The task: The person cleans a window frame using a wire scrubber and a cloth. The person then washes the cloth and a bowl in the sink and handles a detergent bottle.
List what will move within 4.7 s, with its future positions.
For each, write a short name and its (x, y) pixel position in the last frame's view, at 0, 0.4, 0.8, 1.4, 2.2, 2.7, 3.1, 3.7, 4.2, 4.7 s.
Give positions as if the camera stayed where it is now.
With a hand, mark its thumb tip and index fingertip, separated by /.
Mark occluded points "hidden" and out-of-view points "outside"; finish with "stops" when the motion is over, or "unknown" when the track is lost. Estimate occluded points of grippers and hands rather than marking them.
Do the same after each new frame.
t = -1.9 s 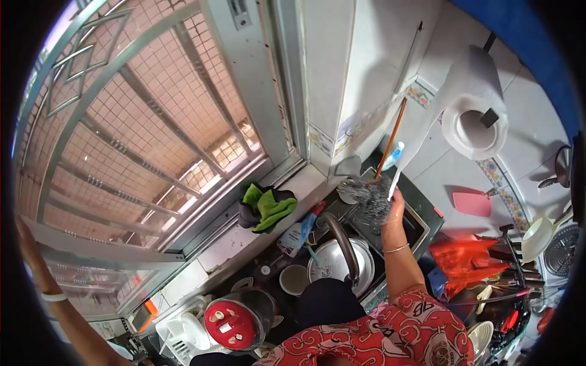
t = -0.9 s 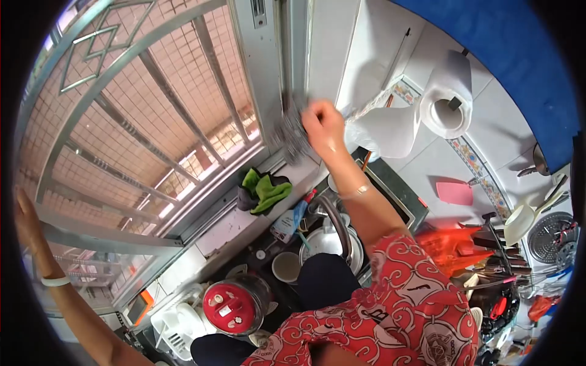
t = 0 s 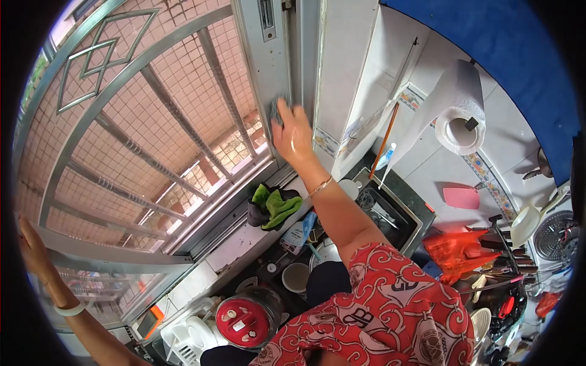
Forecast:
steel wire scrubber: (278, 110) (285, 131) (277, 108) (274, 88) (276, 72) (272, 100) (265, 79) (263, 83) (256, 66) (282, 83)
right hand: (277, 121)/(281, 101) (282, 141)/(285, 123) (274, 113)/(280, 92) (276, 95)/(275, 74) (274, 76)/(283, 52) (273, 102)/(275, 78) (270, 99)/(265, 76) (269, 99)/(261, 79) (256, 72)/(254, 45) (285, 102)/(283, 81)

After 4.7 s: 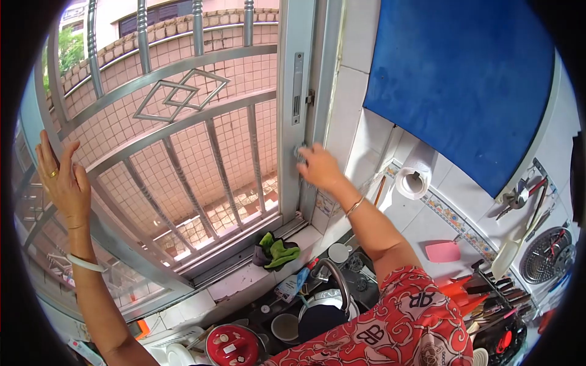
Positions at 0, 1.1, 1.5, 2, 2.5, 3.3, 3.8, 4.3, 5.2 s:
steel wire scrubber: (300, 154) (299, 203) (288, 220) (284, 220) (281, 220) (270, 231) (179, 255) (143, 241) (142, 216)
green and grey cloth: (276, 252) (276, 252) (276, 252) (276, 252) (276, 252) (276, 252) (276, 252) (269, 258) (276, 120)
right hand: (301, 167)/(301, 153) (301, 205)/(304, 196) (288, 218)/(292, 209) unknown

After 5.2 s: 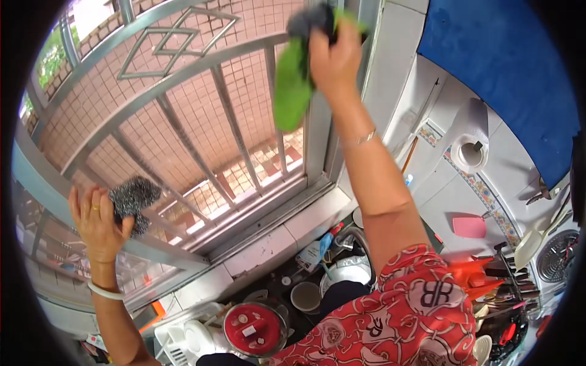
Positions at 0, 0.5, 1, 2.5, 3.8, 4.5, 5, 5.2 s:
steel wire scrubber: (134, 201) (130, 205) (131, 203) (134, 216) (139, 235) (137, 205) (139, 234) (141, 235)
green and grey cloth: (304, 62) (313, 117) outside (262, 227) (247, 235) (319, 179) (326, 178) (318, 186)
sliding window screen with grey metal frame: (319, 124) (319, 124) (319, 124) (319, 124) (319, 124) (319, 124) (319, 119) (304, 137)
left hand: (130, 211)/(103, 191) (128, 216)/(105, 200) (128, 212)/(106, 196) (122, 204)/(102, 185) (132, 209)/(106, 197) (120, 201)/(102, 182) (133, 216)/(102, 194) (136, 219)/(105, 190)
right hand: (315, 36)/(326, 18) (304, 117)/(328, 100) outside (266, 234)/(261, 231) (222, 260)/(219, 257) (316, 184)/(319, 175) (319, 174)/(319, 162) (309, 184)/(306, 172)

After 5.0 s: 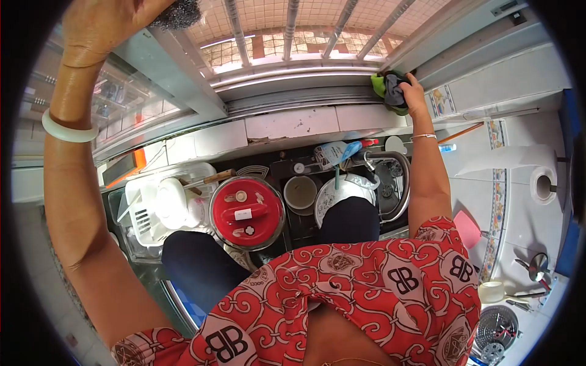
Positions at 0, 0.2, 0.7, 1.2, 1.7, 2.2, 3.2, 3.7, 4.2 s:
steel wire scrubber: (176, 13) (180, 15) outside (185, 11) (175, 23) (170, 28) hidden hidden hidden
green and grey cloth: (389, 91) (379, 93) (307, 106) (240, 116) (291, 75) (283, 82) hidden hidden (254, 105)
sliding window screen with grey metal frame: (435, 38) (416, 41) (299, 40) (201, 55) (195, 67) stops
right hand: (401, 83)/(404, 73) (389, 86)/(390, 72) (309, 98)/(304, 69) (228, 116)/(229, 82) (281, 65)/(280, 58) (258, 102)/(254, 101) unknown

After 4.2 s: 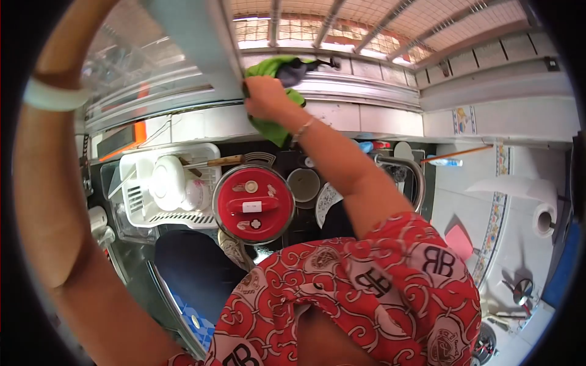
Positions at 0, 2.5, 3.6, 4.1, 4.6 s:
green and grey cloth: (277, 90) (302, 72) hidden (333, 77) (382, 91)
right hand: (254, 96)/(250, 88) (253, 120)/(252, 102) unknown

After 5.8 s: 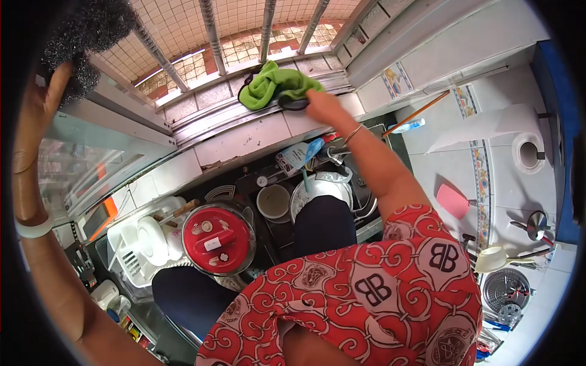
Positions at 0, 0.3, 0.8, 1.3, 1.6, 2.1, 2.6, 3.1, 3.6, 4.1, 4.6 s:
steel wire scrubber: (84, 44) (89, 38) (78, 43) (79, 45) (79, 42) (75, 48) (76, 43) (84, 38) (83, 64) (75, 82) (67, 99)
green and grey cloth: (277, 87) (298, 86) (278, 87) (282, 87) (291, 80) (267, 86) (289, 78) (261, 104) (274, 75) (227, 89) (208, 104)
right hand: (312, 106)/(312, 100) (344, 92)/(344, 95) (317, 101)/(317, 95) (319, 93)/(320, 93) (337, 41)/(345, 33) (276, 76)/(283, 76) (313, 53)/(325, 49) (263, 104)/(254, 97) (284, 78)/(274, 72) (229, 80)/(218, 74) (211, 98)/(201, 98)

